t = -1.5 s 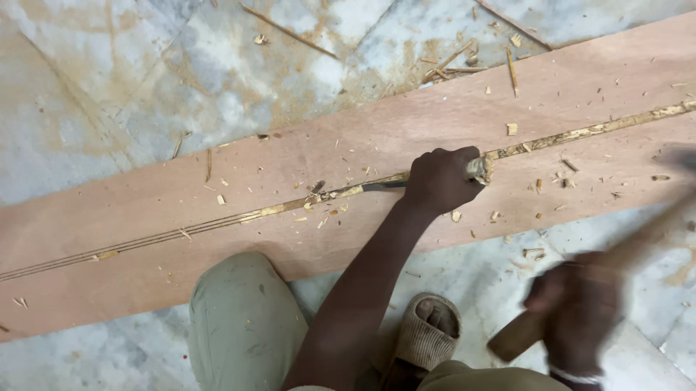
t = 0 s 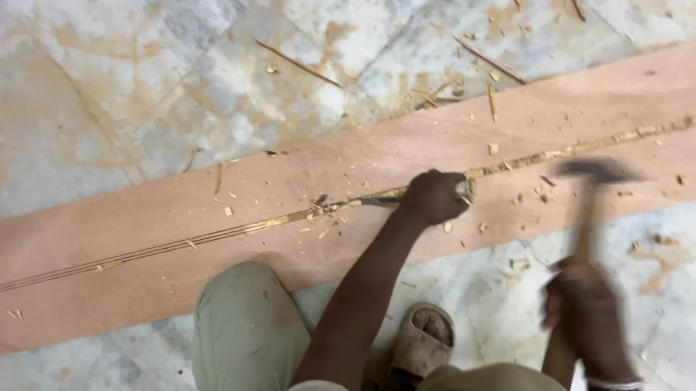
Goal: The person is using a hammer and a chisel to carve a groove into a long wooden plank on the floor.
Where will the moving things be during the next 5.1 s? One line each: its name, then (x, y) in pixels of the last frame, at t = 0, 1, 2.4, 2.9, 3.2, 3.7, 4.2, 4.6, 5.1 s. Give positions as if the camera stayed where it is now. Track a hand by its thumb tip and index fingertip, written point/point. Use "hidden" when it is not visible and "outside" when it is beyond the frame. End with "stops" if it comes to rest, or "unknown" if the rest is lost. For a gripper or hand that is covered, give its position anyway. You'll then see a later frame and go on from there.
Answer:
hammer with wooden handle: (581, 255) (558, 264) outside (481, 306) (510, 247) (484, 250) (544, 251) (597, 247) (461, 288)
chisel with worn wooden handle: (419, 195) (356, 171) (88, 202) (354, 181) (404, 168) (401, 188) (403, 194) (395, 201) (386, 211)
left hand: (466, 201)/(464, 180) (398, 156)/(405, 146) (91, 175)/(85, 174) (393, 173)/(375, 179) (439, 173)/(420, 174) (445, 191)/(433, 182) (448, 197)/(437, 185) (436, 206)/(432, 189) (425, 221)/(426, 203)
right hand: (563, 271)/(551, 268) (555, 269)/(533, 271) outside (468, 299)/(487, 270) (500, 254)/(498, 235) (482, 266)/(479, 246) (530, 270)/(522, 249) (549, 253)/(551, 243) (448, 297)/(446, 299)

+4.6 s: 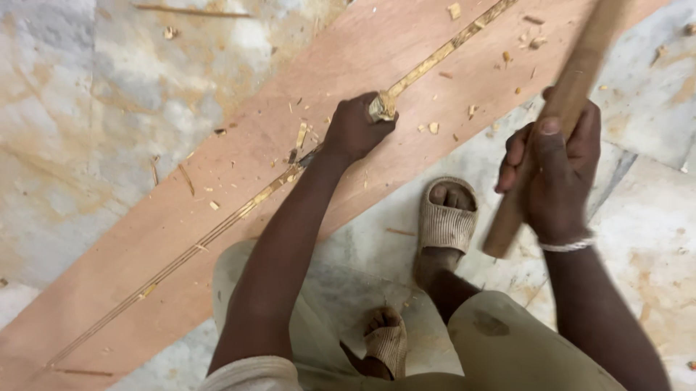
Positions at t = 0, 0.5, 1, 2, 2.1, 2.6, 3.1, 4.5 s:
hammer with wooden handle: (565, 103) (445, 189) (529, 136) (511, 155) (504, 155) (476, 156) (555, 139) (438, 193)
chisel with worn wooden handle: (353, 128) (350, 140) (347, 143) (327, 113) (331, 112) (344, 126) (341, 113) (345, 143)
left hand: (396, 116)/(387, 97) (392, 134)/(387, 113) (393, 135)/(382, 120) (366, 99)/(345, 113) (366, 100)/(347, 113) (384, 108)/(367, 113) (374, 99)/(357, 112) (390, 134)/(382, 112)
right hand: (517, 129)/(519, 114) (435, 204)/(436, 204) (523, 149)/(509, 142) (505, 156)/(492, 152) (496, 159)/(484, 156) (466, 166)/(455, 160) (536, 178)/(516, 162) (454, 180)/(446, 186)

